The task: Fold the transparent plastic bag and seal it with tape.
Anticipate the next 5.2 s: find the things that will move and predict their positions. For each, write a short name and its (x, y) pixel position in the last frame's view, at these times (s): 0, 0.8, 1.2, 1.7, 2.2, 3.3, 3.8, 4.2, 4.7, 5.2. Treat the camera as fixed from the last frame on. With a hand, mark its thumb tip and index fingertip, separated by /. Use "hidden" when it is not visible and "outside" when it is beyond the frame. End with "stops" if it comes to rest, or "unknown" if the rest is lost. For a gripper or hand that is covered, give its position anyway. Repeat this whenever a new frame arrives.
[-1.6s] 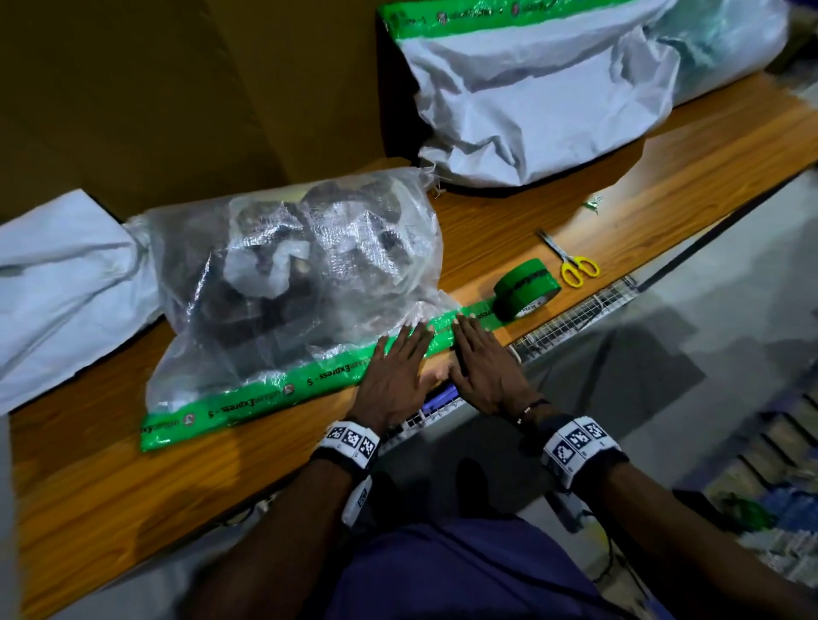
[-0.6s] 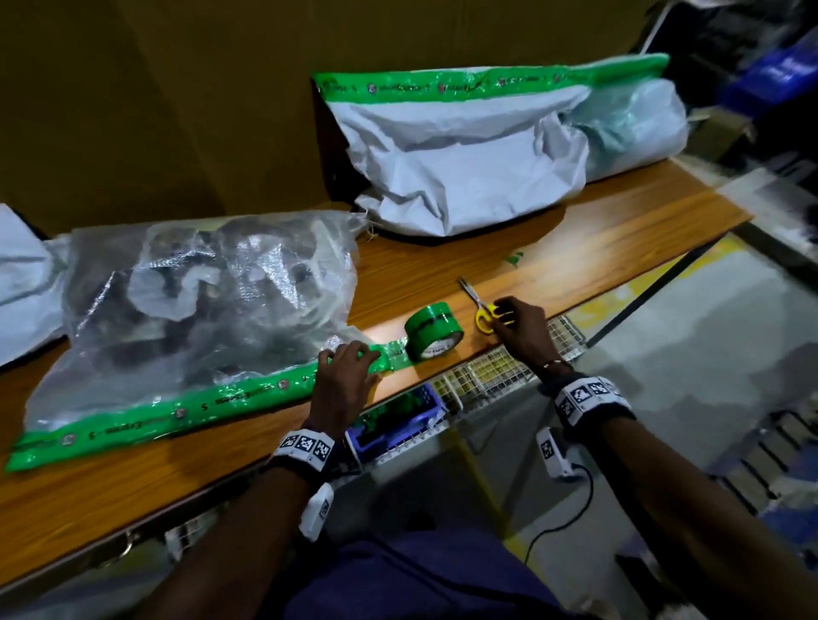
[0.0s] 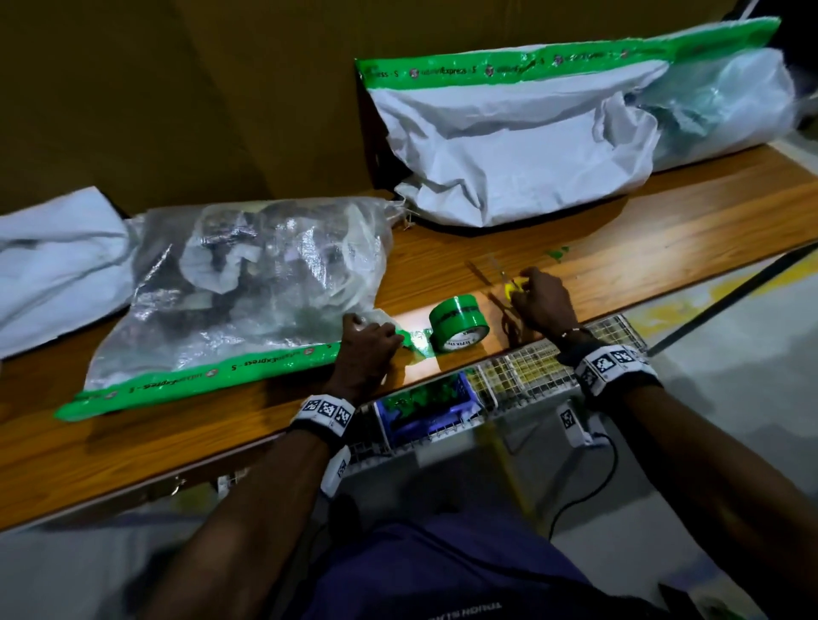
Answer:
transparent plastic bag: (249, 291) (239, 294) stops
yellow-handled scissors: (510, 284) (435, 349) (438, 401) (429, 386) (427, 374) (405, 357) stops
left hand: (387, 358)/(397, 353) (393, 357)/(388, 358) (392, 353)/(386, 356) (395, 350)/(389, 350) (395, 352)/(388, 356) (373, 381)/(371, 375) (340, 392)/(340, 373) (334, 394)/(336, 373) (331, 397)/(333, 370) (336, 421)/(330, 369)
right hand: (509, 291)/(522, 280) (426, 362)/(443, 373) (440, 403)/(438, 418) (434, 382)/(426, 404) (429, 370)/(428, 392) (394, 354)/(398, 378) (389, 359)/(391, 378) (392, 355)/(401, 364) (371, 365)/(375, 378) (356, 375)/(352, 363)

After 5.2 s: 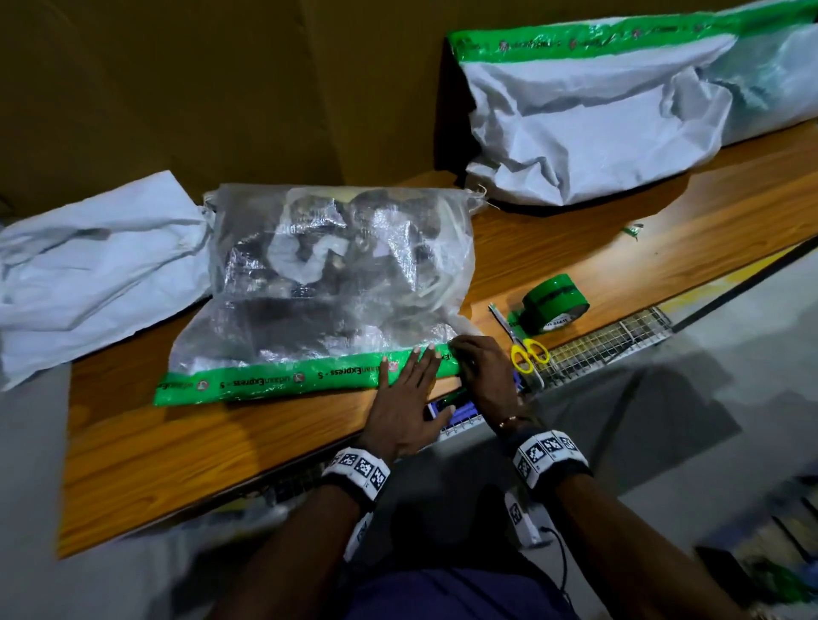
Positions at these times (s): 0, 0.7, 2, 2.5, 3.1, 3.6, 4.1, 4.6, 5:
left hand: (451, 404)/(436, 353) (409, 406)/(396, 356) (308, 415)/(317, 368) (255, 421)/(270, 375) (209, 401)/(219, 387) (234, 397)/(250, 375) (235, 378)/(240, 368) (237, 400)/(242, 374) (183, 397)/(222, 370)
right hand: (460, 358)/(453, 346) (448, 379)/(455, 353) (371, 394)/(370, 356) (292, 403)/(301, 364) (278, 390)/(284, 374) (276, 391)/(276, 373) (263, 390)/(264, 359) (266, 380)/(267, 360) (285, 383)/(266, 366)

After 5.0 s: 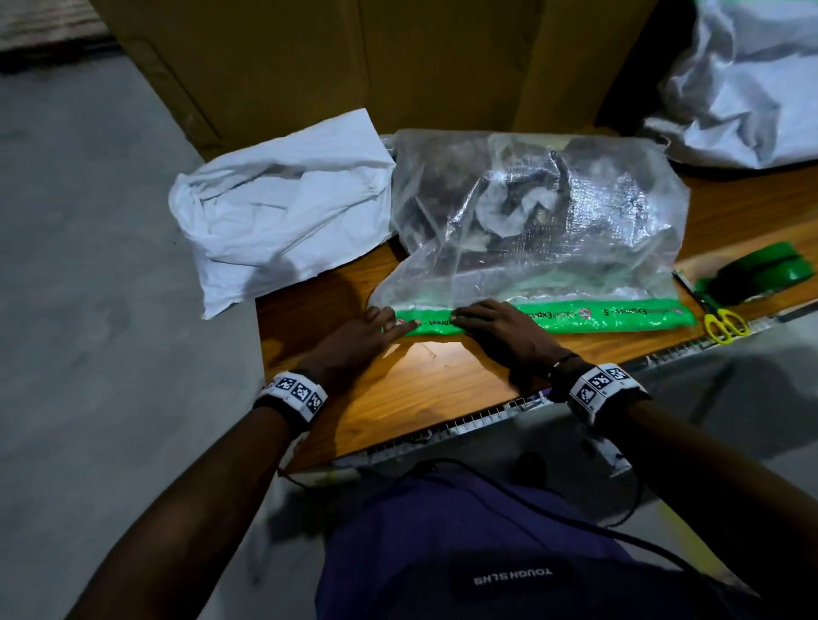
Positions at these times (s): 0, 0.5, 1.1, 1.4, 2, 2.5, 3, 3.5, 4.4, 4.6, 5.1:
transparent plastic bag: (534, 228) (536, 234) (552, 231) (565, 228) (583, 227) (584, 223) (653, 104) (634, 71) (650, 68) (682, 38) outside
left hand: (373, 341)/(412, 317) (397, 362)/(414, 326) (474, 355)/(484, 325) (533, 349)/(536, 318) (498, 356)/(505, 320) (495, 331)/(501, 307) (568, 54)/(587, 10) outside (519, 95)/(478, 21) (540, 68)/outside outside
right hand: (471, 335)/(452, 317) (498, 370)/(483, 328) (585, 361)/(569, 322) (615, 350)/(600, 312) (622, 346)/(612, 308) (644, 314)/(630, 291) outside outside (681, 81)/outside (714, 62)/outside outside

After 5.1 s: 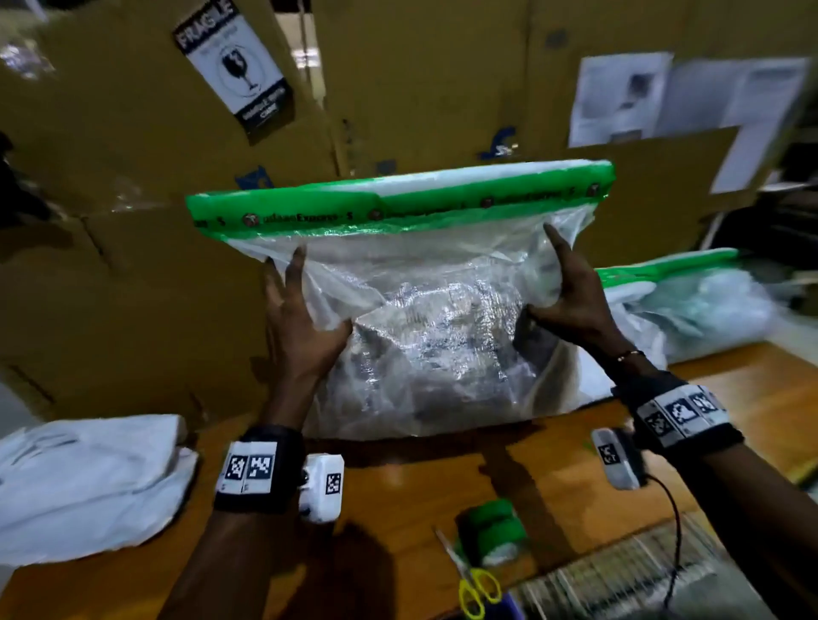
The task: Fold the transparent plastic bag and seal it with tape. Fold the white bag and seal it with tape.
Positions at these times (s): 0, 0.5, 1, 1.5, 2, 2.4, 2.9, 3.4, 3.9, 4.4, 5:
transparent plastic bag: (428, 313) (634, 365) (715, 365) (692, 330) (682, 334) (704, 322) (664, 337) stops
white woven bag: (89, 483) (89, 483) (89, 483) (89, 483) (89, 483) (89, 483) (89, 483) (89, 483) (89, 483) (97, 481) (124, 482)
left hand: (356, 321)/(305, 249) (621, 347)/(594, 270) (759, 337)/(721, 281) (740, 298)/(707, 253) (792, 332)/(760, 303) (793, 368)/(767, 342) (731, 597)/(713, 573) outside outside outside (6, 456)/(11, 445)
right hand: (537, 308)/(552, 228) outside outside outside (817, 328)/(805, 298) outside/(800, 325) (748, 492)/(712, 467) (459, 616)/(423, 585) (181, 526)/(183, 490) (130, 468)/(142, 437) (181, 426)/(183, 411)

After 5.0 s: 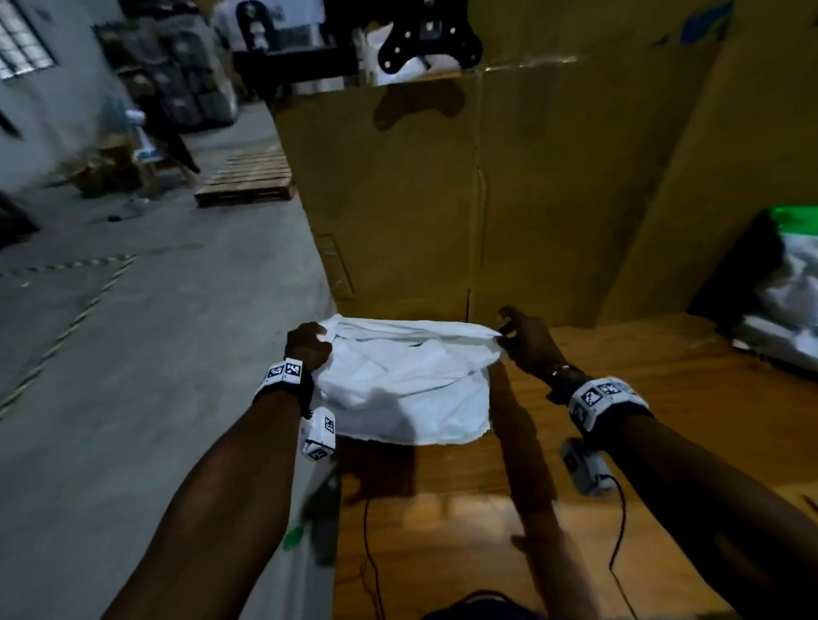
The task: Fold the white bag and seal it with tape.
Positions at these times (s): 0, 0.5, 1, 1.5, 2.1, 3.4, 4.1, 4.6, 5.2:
white woven bag: (406, 380) (482, 338) (620, 243) (633, 267) (606, 283) (630, 447) (593, 480) (574, 437) (598, 428)
left hand: (328, 340)/(324, 330) (406, 224)/(415, 215) (506, 168)/(486, 164) (496, 196)/(516, 198) (498, 185)/(505, 187) (565, 585)/(556, 519) (504, 562)/(499, 521) (512, 490)/(502, 450) (512, 552)/(515, 540)
right hand: (503, 337)/(503, 322) (659, 196)/(649, 196) outside/(799, 65) outside outside outside (704, 570)/(692, 513) (618, 481)/(613, 441) (577, 506)/(552, 475)

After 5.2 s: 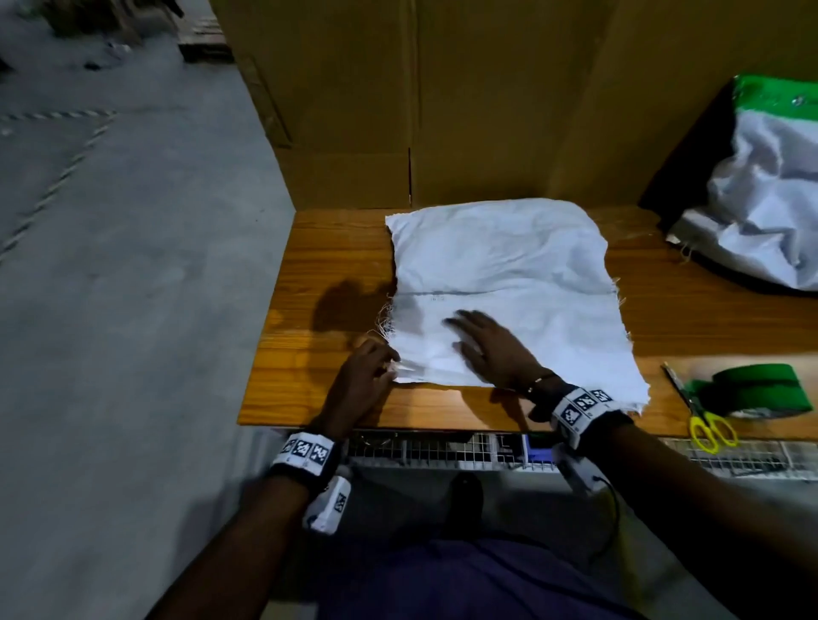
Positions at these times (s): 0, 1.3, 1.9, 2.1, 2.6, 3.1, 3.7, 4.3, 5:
white woven bag: (507, 297) (493, 313) (511, 299) (512, 301) (504, 294) (499, 290) (498, 291) (493, 292) (493, 299)
left hand: (393, 374)/(397, 365) (425, 399)/(422, 373) (443, 384)/(444, 376) (440, 382)/(439, 379) (441, 388)/(438, 378) (440, 377)/(437, 365) (431, 374)/(436, 362) (432, 372)/(430, 364) (427, 363)/(425, 351)
right hand: (456, 346)/(447, 324) (548, 416)/(551, 391) (551, 392)/(542, 386) (553, 392)/(544, 383) (551, 393)/(546, 380) (549, 382)/(544, 373) (542, 379)/(541, 372) (535, 380)/(541, 373) (535, 370)/(539, 365)

